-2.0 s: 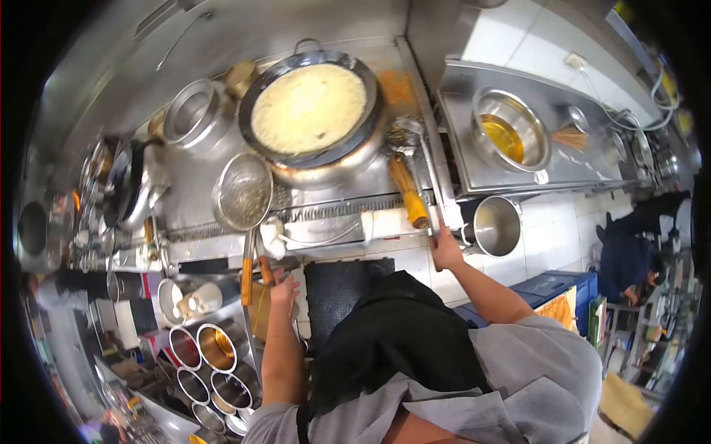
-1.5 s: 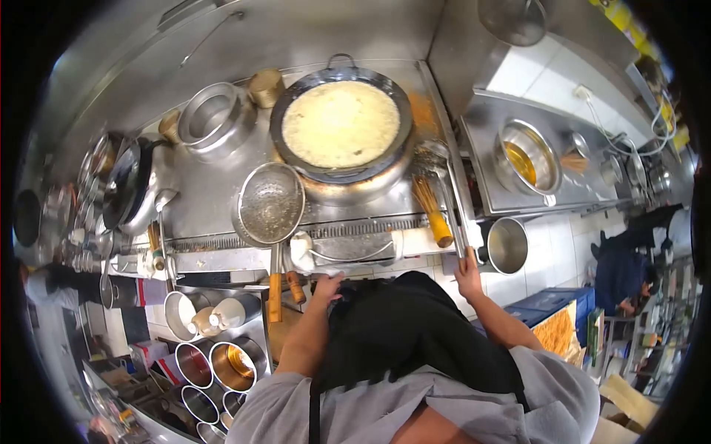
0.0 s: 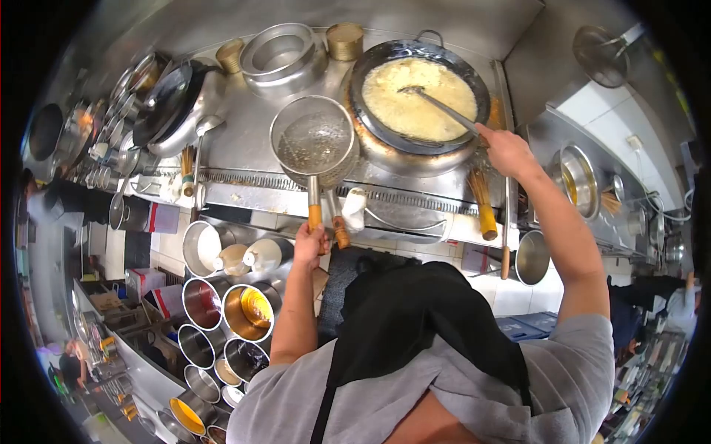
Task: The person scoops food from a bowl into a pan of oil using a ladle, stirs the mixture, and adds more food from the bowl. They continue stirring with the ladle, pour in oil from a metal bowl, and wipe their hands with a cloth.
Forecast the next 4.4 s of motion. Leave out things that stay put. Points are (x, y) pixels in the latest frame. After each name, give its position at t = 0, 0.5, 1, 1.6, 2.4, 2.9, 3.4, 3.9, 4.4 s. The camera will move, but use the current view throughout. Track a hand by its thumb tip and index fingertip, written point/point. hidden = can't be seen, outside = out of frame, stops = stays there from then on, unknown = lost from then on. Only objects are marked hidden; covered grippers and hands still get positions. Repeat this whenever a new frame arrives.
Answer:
long-handled metal spatula: (450, 112) (487, 140) (527, 164) (455, 119) (487, 96) (461, 127) (474, 119) (457, 147) (450, 106)
left hand: (323, 224)/(321, 226) (322, 227)/(309, 216) (368, 263)/(365, 252) (341, 288)/(341, 278) (338, 310)/(338, 304) (328, 328)/(329, 324) (331, 302)/(332, 299) stops
right hand: (498, 149)/(482, 126) (533, 183)/(518, 157) (562, 203)/(550, 179) (482, 175)/(477, 146) (509, 130)/(504, 121) (483, 147)/(475, 139) (526, 173)/(519, 145) (493, 194)/(481, 169) (469, 147)/(462, 127)

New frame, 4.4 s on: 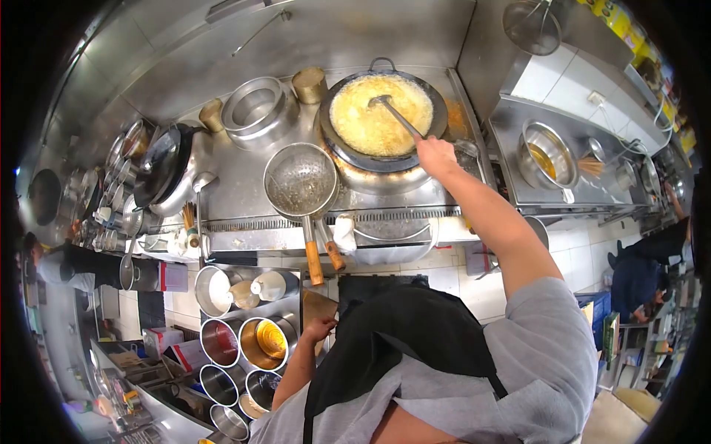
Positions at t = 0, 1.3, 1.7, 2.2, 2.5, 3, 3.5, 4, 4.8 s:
long-handled metal spatula: (402, 120) (416, 147) (399, 131) (389, 96) (380, 111) (391, 144) (403, 179) (416, 126) (414, 140)
left hand: (336, 321)/(337, 322) (418, 154)/(415, 154) (402, 155)/(400, 152) (400, 115)/(394, 109) (384, 125)/(378, 125) (394, 169)/(390, 170) (397, 200)/(394, 202) (404, 106)/(400, 110) (421, 158)/(418, 155)
right hand: (428, 150)/(419, 135) (504, 298)/(502, 284) (498, 298)/(497, 289) (479, 330)/(479, 325) (480, 327)/(480, 322) (506, 321)/(504, 317) (507, 315)/(504, 310) (509, 319)/(507, 314) (504, 328)/(502, 325)

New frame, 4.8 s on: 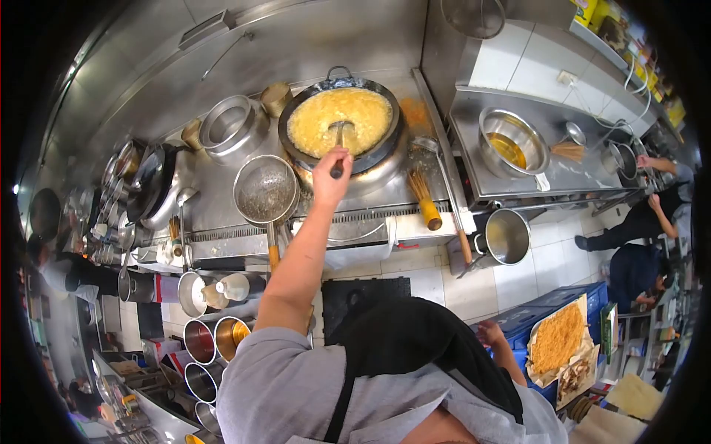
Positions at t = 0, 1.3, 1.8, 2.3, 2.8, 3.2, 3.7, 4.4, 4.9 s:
long-handled metal spatula: (339, 141) (338, 140) (331, 146) (350, 135) (346, 110) (338, 120) (345, 145) (332, 156) (329, 131)
left hand: (348, 157)/(345, 155) (334, 135)/(331, 137) (315, 142)/(319, 144) (348, 150)/(347, 148) (356, 125)/(350, 121) (344, 119)/(338, 118) (341, 146)/(336, 146) (337, 171)/(333, 167) (339, 155)/(335, 150)
right hand: (478, 326)/(477, 323) (477, 317)/(476, 313) (480, 316)/(480, 312) (474, 330)/(473, 325) (472, 332)/(472, 330) (476, 321)/(475, 316) (474, 309)/(473, 304) (465, 310)/(464, 306) (463, 321)/(463, 317)

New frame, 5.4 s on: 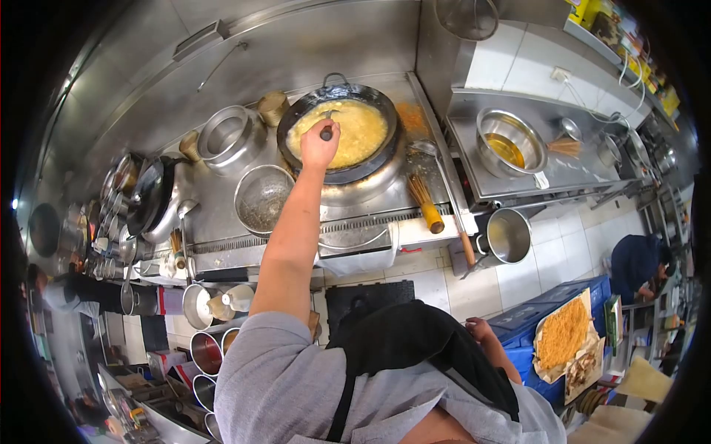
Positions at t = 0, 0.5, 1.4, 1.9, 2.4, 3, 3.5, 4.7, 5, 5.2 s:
long-handled metal spatula: (328, 122) (321, 154) (332, 141) (338, 158) (352, 149) (386, 137) (388, 141) (348, 122) (332, 129) (327, 145)
left hand: (338, 126)/(332, 124) (323, 163)/(320, 159) (313, 124)/(312, 123) (319, 168)/(320, 167) (344, 172)/(342, 168) (382, 161)/(379, 157) (388, 167)/(383, 161) (357, 143)/(352, 137) (347, 146)/(343, 142) (342, 161)/(339, 157)
right hand: (465, 325)/(464, 319) (473, 317)/(472, 313) (479, 314)/(478, 309) (489, 296)/(483, 297) (521, 160)/(519, 164) (521, 162)/(519, 164) (520, 173)/(519, 175) (474, 198)/(472, 204) (430, 224)/(428, 230) (407, 241)/(406, 245)

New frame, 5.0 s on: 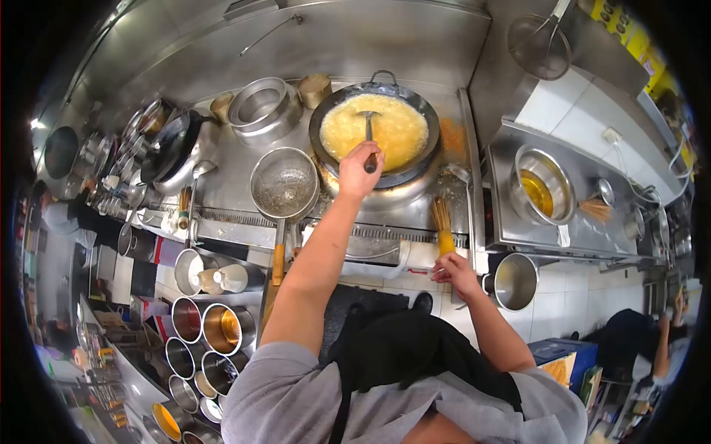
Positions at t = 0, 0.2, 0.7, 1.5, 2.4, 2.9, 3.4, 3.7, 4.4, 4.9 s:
long-handled metal spatula: (369, 134) (359, 150) (338, 183) (356, 166) (382, 136) (400, 160) (395, 167) (385, 158) (354, 161) (340, 156)
steel bowl of oil: (543, 186) (543, 186) (543, 186) (543, 186) (543, 186) (545, 186) (544, 178) (539, 164) (465, 116) (437, 106)
left hand: (380, 157)/(377, 151) (371, 173)/(369, 167) (345, 207)/(345, 201) (365, 191)/(362, 184) (391, 151)/(385, 146) (395, 174)/(389, 168) (387, 177)/(383, 173) (384, 173)/(381, 167) (356, 196)/(353, 187) (342, 192)/(339, 182)
right hand: (443, 258)/(439, 263) (416, 270)/(413, 273) (410, 281)/(409, 283) (424, 297)/(423, 298) (505, 270)/(502, 267) (557, 212)/(559, 213) (566, 202)/(569, 201) (568, 191)/(572, 190) (502, 120)/(501, 116) (469, 98)/(472, 98)

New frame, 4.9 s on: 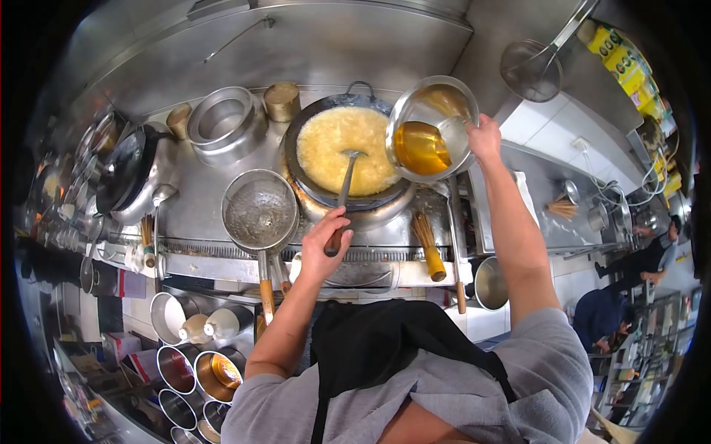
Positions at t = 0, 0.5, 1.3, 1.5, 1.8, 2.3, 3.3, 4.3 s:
long-handled metal spatula: (344, 192) (340, 190) (366, 193) (379, 190) (430, 190) (432, 219) (378, 185) (374, 225)
steel bowl of oil: (432, 129) (430, 124) (473, 156) (500, 172) (516, 193) (521, 197) stops
white cloth towel: (358, 293) (358, 293) (358, 293) (358, 293) (358, 293) (358, 293) (353, 298) (350, 357)
left hand: (349, 232)/(346, 222) (344, 230)/(342, 220) (356, 226)/(356, 216) (360, 204)/(362, 199) (401, 197)/(401, 188) (409, 233)/(411, 226) (377, 208)/(374, 201) (344, 353)/(352, 332)
right hand: (471, 125)/(471, 124) (466, 120)/(468, 116) (509, 179)/(513, 175) (527, 200)/(530, 199) (537, 218)/(540, 217) (534, 243)/(524, 246) (347, 318)/(346, 316) (346, 352)/(346, 337)

